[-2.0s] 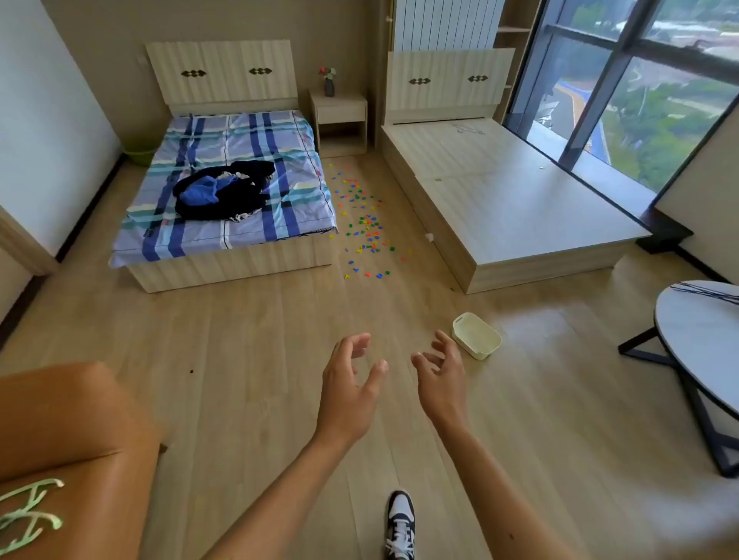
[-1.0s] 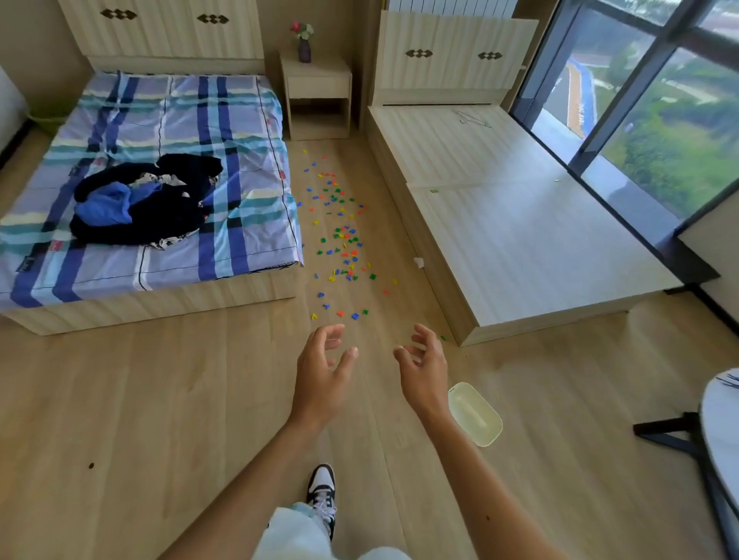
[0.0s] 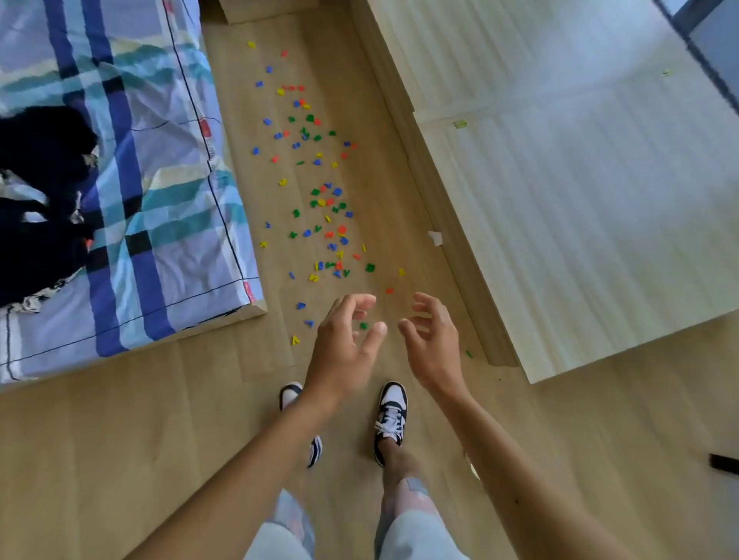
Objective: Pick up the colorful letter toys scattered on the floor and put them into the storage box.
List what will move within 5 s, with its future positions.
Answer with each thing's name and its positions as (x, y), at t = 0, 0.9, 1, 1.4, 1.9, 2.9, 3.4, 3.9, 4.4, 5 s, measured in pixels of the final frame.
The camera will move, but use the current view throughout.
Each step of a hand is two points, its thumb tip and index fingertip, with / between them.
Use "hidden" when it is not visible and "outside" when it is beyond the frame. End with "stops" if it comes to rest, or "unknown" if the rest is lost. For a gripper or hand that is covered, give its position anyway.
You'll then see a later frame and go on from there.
green toy cross: (364, 326) hidden hidden hidden (357, 327) (329, 332) (328, 333) (329, 330) (330, 328) (336, 314)
blue toy number 10: hidden (351, 335) (351, 335) (351, 335) (351, 335) (303, 339) (299, 338) (304, 330) (311, 323) (309, 320)
red toy number 5: hidden (334, 333) (334, 333) (334, 333) (334, 333) (326, 332) hidden hidden hidden (337, 316)
yellow toy number 4: (294, 339) (294, 339) (294, 339) (294, 339) (294, 339) (293, 335) (292, 333) (307, 331) (315, 322) (311, 316)
left hand: (380, 321)/(377, 299) (398, 330)/(403, 325) (396, 330)/(400, 326) (378, 325)/(382, 320) (336, 334)/(339, 324) (304, 343)/(303, 336) (299, 341)/(302, 333) (305, 332)/(309, 327) (315, 326)/(314, 320) (316, 320)/(313, 317)
right hand: (403, 319)/(412, 295) (464, 358)/(468, 350) (467, 357)/(469, 349) (461, 347)/(461, 340) (363, 326)/(360, 321) (332, 333)/(330, 332) (336, 335)/(331, 333) (334, 331)/(330, 330) (334, 332)/(331, 329) (339, 314)/(340, 311)

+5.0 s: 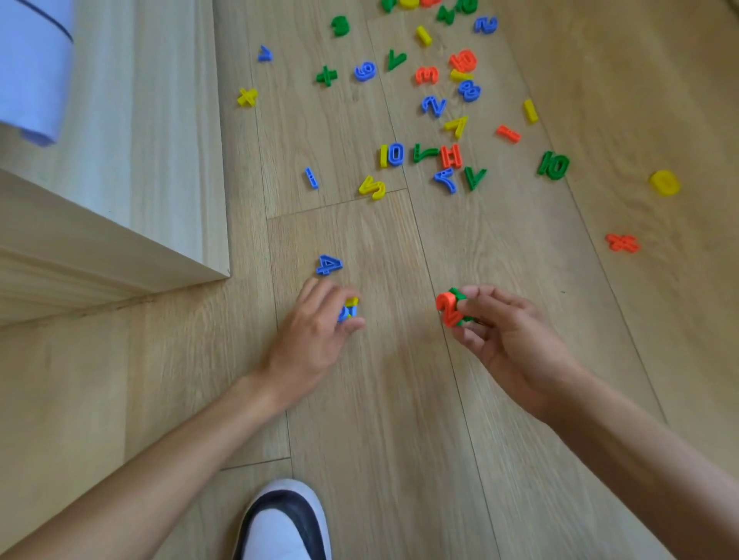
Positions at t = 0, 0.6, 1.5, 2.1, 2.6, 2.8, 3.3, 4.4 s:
green toy cross: (460, 300) (487, 307) (605, 262) (683, 233) hidden hidden hidden hidden
red toy number 5: (448, 307) (496, 324) hidden hidden hidden hidden hidden hidden
blue toy number 4: (329, 266) (317, 274) (329, 268) (405, 227) hidden hidden hidden hidden
red toy math symbol: (622, 242) (622, 242) (614, 240) (675, 206) hidden hidden hidden hidden
yellow toy number 0: (664, 182) (664, 182) (664, 182) (664, 182) (665, 180) (661, 183) (636, 163) (433, 158)
green toy number 10: (553, 165) (553, 165) (553, 165) (553, 165) (553, 165) (545, 159) (520, 142) (421, 157)
left hand: (367, 313)/(360, 302) (316, 218)/(320, 262) (340, 272)/(324, 273) (412, 196)/(429, 221) (569, 176)/(546, 170) (581, 165)/(579, 132) (541, 151)/(507, 140) (428, 163)/(419, 135)
right hand: (457, 302)/(461, 293) (465, 269)/(480, 302) (628, 237)/(640, 237) (672, 205)/(671, 219) (701, 178)/(676, 176) (678, 188)/(686, 177) (639, 162)/(646, 163) (429, 168)/(448, 148)

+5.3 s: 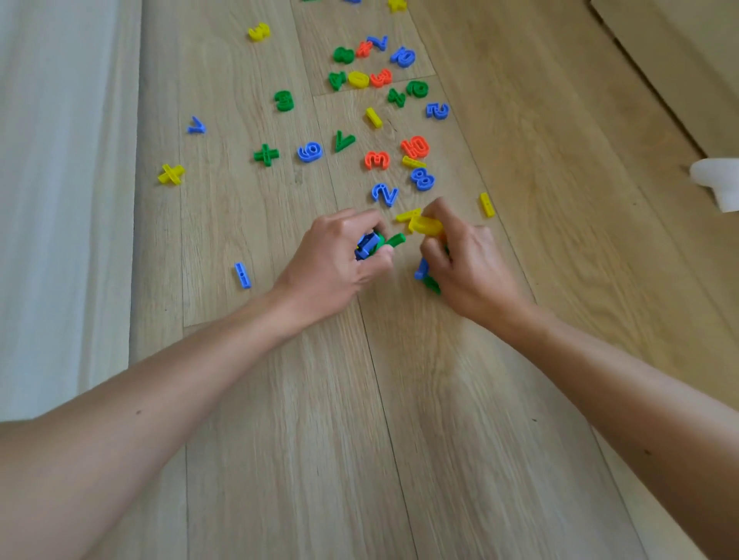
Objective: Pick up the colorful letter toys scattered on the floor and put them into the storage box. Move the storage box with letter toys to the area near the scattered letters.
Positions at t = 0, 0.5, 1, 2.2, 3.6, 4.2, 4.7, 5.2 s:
yellow toy number 0: (426, 225) outside hidden hidden hidden hidden hidden hidden
yellow toy number 1: hidden (646, 384) hidden (485, 260) stops
blue toy number 0: (367, 245) (701, 381) hidden hidden hidden hidden hidden hidden
green toy number 7: (393, 240) outside hidden (549, 18) stops
blue toy number 7: (423, 270) outside hidden hidden hidden hidden hidden hidden
left hand: (391, 244)/(382, 246) outside unknown
right hand: (430, 239)/(427, 229) outside unknown

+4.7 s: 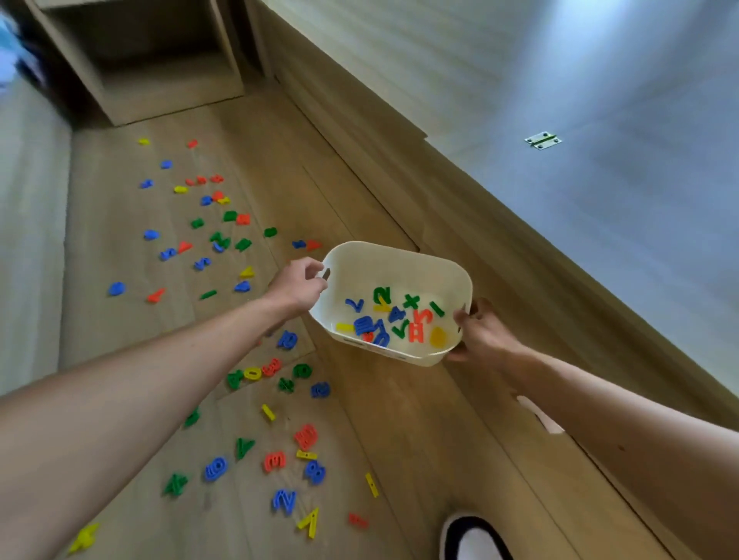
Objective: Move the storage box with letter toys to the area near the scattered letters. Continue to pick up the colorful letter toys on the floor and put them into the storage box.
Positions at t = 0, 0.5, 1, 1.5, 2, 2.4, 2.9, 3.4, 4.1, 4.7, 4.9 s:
cream plastic storage box: (391, 303) (363, 275) (265, 396) stops
green V-shaped toy: outside outside outside outside (347, 540) (354, 501) (365, 502) (308, 493) (318, 452) hidden hidden
yellow toy number 5: outside outside outside outside outside outside outside outside (281, 479) hidden hidden
red toy bar: (358, 521) (358, 521) (358, 521) (358, 521) (358, 521) (353, 514) (362, 505) (308, 498) (315, 463) hidden hidden
left hand: (324, 279)/(324, 264) (320, 261)/(318, 251) (273, 285)/(267, 270) outside/(192, 540) outside outside outside outside (303, 509)/(277, 452) (285, 476)/(273, 470) (286, 479)/(272, 478)
right hand: (454, 304)/(453, 316) (432, 275)/(429, 279) (372, 336)/(372, 318) outside outside (355, 515)/(346, 500) (364, 507)/(357, 506) (303, 500)/(301, 500) (317, 488)/(290, 429) (315, 466)/(300, 447) (312, 469)/(297, 445)

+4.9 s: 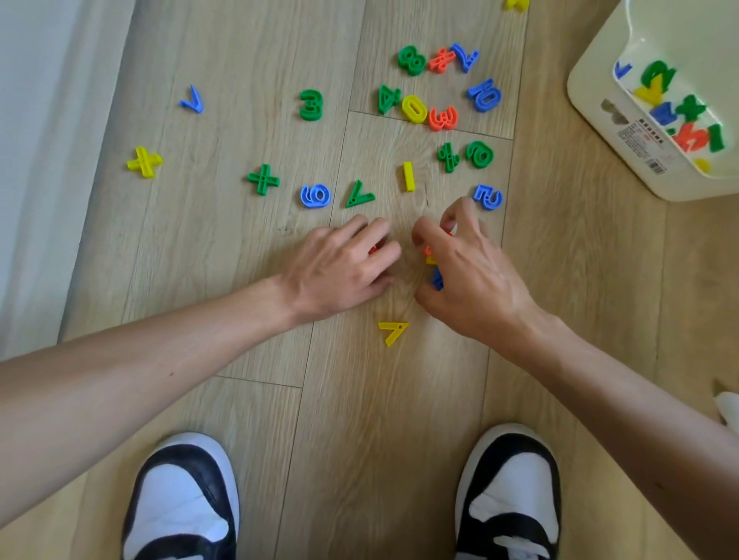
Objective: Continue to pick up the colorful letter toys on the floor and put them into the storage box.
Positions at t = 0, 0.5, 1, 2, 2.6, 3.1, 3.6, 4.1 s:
yellow toy number 5: hidden hidden (310, 264) hidden hidden hidden (491, 171) hidden
blue toy bar: hidden hidden hidden (311, 275) (305, 275) (347, 254) (549, 134) hidden
yellow toy bar: hidden hidden hidden (449, 305) hidden hidden (702, 187) hidden
yellow V-shaped toy: (393, 333) (393, 333) (393, 333) (393, 333) (387, 330) (381, 329) (720, 103) hidden
yellow toy bar: (431, 260) (446, 256) (474, 257) hidden hidden hidden hidden hidden
red toy number 10: (428, 249) (449, 247) (469, 244) (447, 271) hidden hidden (732, 131) hidden
left hand: (390, 270)/(374, 256) (396, 272)/(365, 272) (293, 162)/(307, 210) (308, 225)/(296, 242) (320, 257)/(310, 273) (346, 230)/(336, 257) (536, 130)/(540, 147) (738, 34)/(723, 61)
right hand: (426, 282)/(425, 243) (436, 272)/(442, 253) (462, 251)/(458, 254) (434, 226)/(435, 263) (379, 335)/(392, 325) (392, 335)/(386, 317) outside outside

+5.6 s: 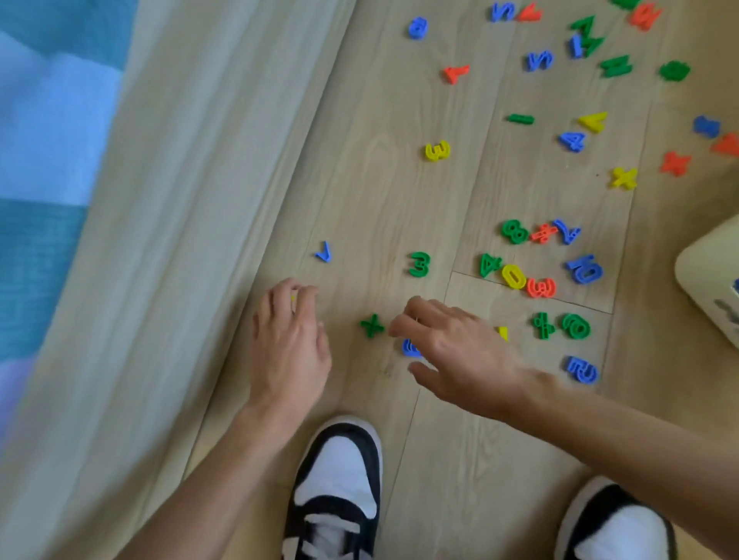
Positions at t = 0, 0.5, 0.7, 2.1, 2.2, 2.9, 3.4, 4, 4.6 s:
yellow toy cross: (294, 300) (302, 287) (317, 261) (397, 272) (408, 264) hidden hidden hidden hidden
blue V-shaped toy: (323, 253) (323, 253) (323, 253) (395, 281) hidden hidden hidden hidden hidden
green toy plus sign: (372, 326) (372, 326) (372, 326) (523, 282) (537, 283) hidden hidden hidden hidden
blue toy number 6: (411, 348) (400, 339) (396, 335) (544, 282) hidden hidden hidden hidden hidden
green toy number 3: (418, 264) (418, 264) (418, 264) (418, 264) (418, 264) (463, 308) (456, 359) (452, 362) hidden
yellow toy number 0: (513, 276) (513, 276) (513, 276) (513, 276) (513, 276) (495, 260) (487, 265) (600, 342) (588, 342)
green toy number 4: (490, 264) (490, 264) (490, 264) (490, 264) (490, 264) (485, 266) (480, 272) (551, 351) (551, 351)
left hand: (313, 330)/(314, 301) (306, 299)/(306, 275) (323, 267)/(321, 238) (404, 259)/(419, 258) (403, 248)/(420, 258) (464, 313)/(453, 306) (451, 367)/(455, 345) (470, 368)/(445, 340) (459, 358)/(456, 360)
right hand: (415, 361)/(395, 332) (436, 351)/(406, 336) (419, 345)/(401, 326) (522, 263)/(524, 265) (517, 254)/(526, 269) (485, 261)/(497, 245) (477, 269)/(488, 250) (583, 347)/(598, 338) (559, 356)/(594, 329)

